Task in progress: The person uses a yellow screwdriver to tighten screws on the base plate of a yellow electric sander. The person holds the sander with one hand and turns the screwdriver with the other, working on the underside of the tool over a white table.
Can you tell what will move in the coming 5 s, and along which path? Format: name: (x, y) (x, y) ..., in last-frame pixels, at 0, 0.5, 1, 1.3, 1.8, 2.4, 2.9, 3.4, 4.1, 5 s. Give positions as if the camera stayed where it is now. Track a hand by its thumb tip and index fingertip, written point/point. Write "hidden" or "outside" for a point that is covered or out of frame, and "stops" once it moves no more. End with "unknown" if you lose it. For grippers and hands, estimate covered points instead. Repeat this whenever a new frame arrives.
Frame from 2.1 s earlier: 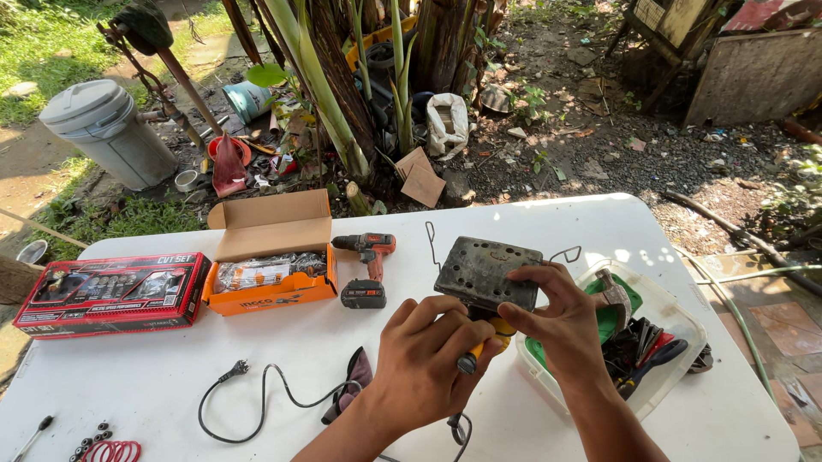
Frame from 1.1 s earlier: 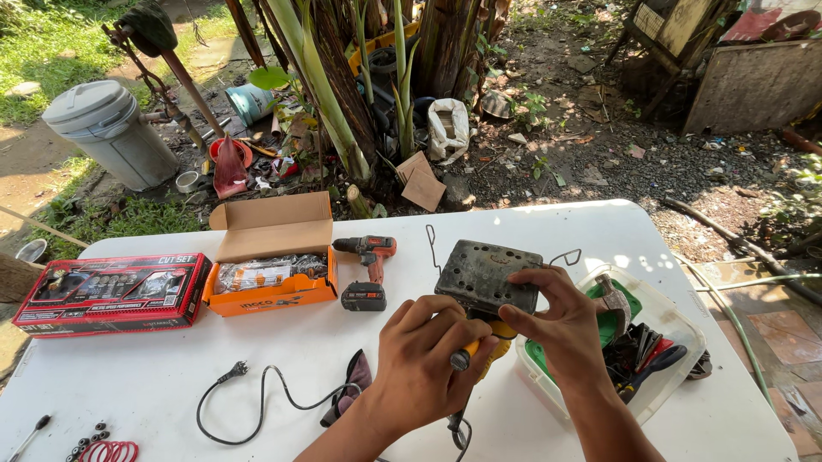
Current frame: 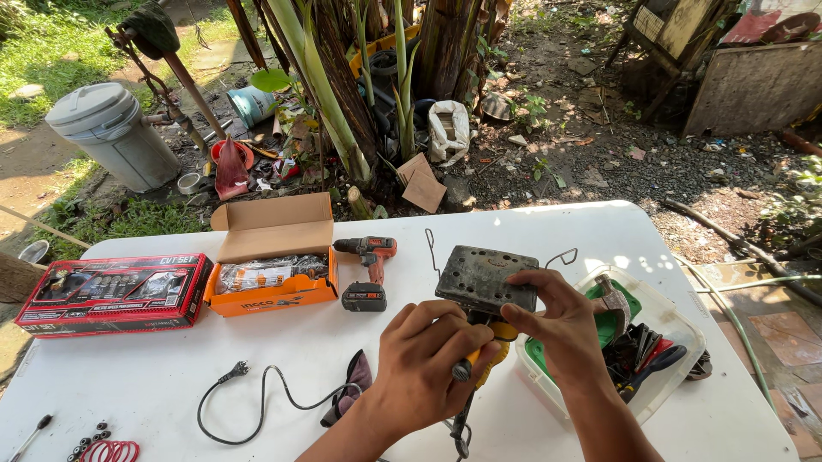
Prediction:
yellow screwdriver: (469, 361) (466, 358) (461, 347) (481, 343) (474, 338) (474, 347) (476, 346) (464, 363) (459, 350) (394, 428)
left hand: (495, 344)/(485, 337) (490, 344)/(482, 336) (487, 341)/(478, 334) (492, 344)/(480, 334) (487, 335)/(474, 329) (492, 341)/(479, 332) (494, 343)/(479, 335) (486, 352)/(474, 343) (480, 347)/(467, 342) (424, 399)/(411, 409)

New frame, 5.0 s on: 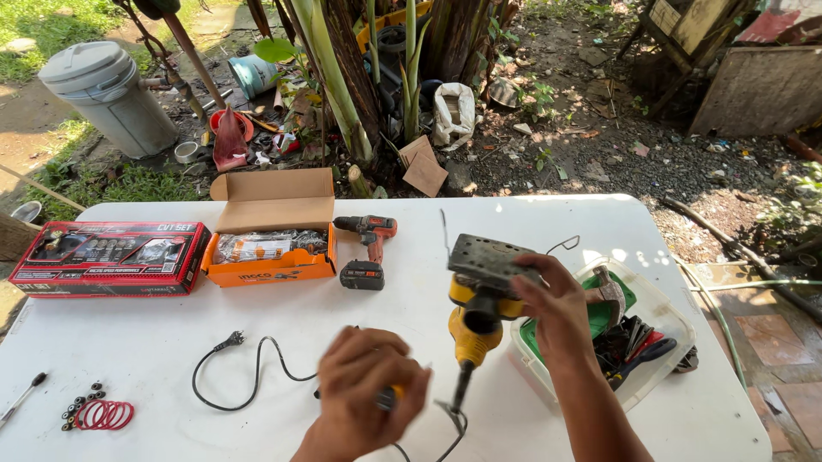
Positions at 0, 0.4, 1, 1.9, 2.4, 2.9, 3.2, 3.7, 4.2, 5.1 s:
yellow electric sander: (488, 290) (493, 317) (435, 328) (384, 324) (375, 305) (376, 307) (347, 297) (340, 300) (382, 310) (370, 306)
yellow screwdriver: (394, 394) (375, 362) (326, 361) (268, 436) (240, 359) (287, 348) (272, 371) (263, 395) (312, 338) (312, 304)
left hand: (424, 368)/(412, 377) (392, 362)/(382, 345) (350, 358)/(346, 346) (308, 407)/(290, 391) (268, 351)/(253, 334) (295, 338)/(284, 329) (288, 353)/(278, 342) (295, 391)/(276, 369) (325, 338)/(331, 349) (347, 311)/(340, 281)
right hand: (517, 282)/(519, 264) (542, 270)/(486, 254) (468, 329)/(483, 299) (432, 319)/(429, 286) (420, 304)/(419, 285) (420, 297)/(417, 275) (370, 317)/(381, 299) (358, 346)/(347, 336) (420, 345)/(439, 318) (512, 303)/(516, 284)

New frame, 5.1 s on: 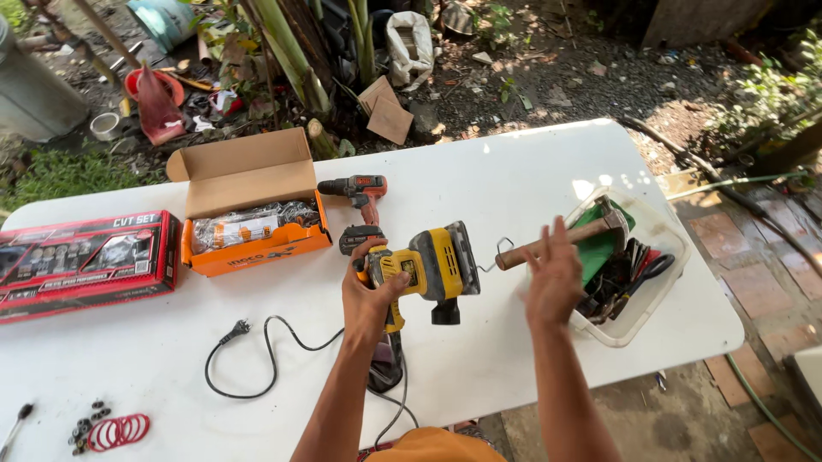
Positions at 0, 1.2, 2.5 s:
yellow electric sander: (426, 267) (441, 284) (439, 291)
left hand: (407, 276)/(385, 245) (418, 295)/(400, 247) (419, 317)/(397, 265)
right hand: (567, 244)/(561, 224) (627, 180)/(597, 150) (526, 243)/(506, 246)

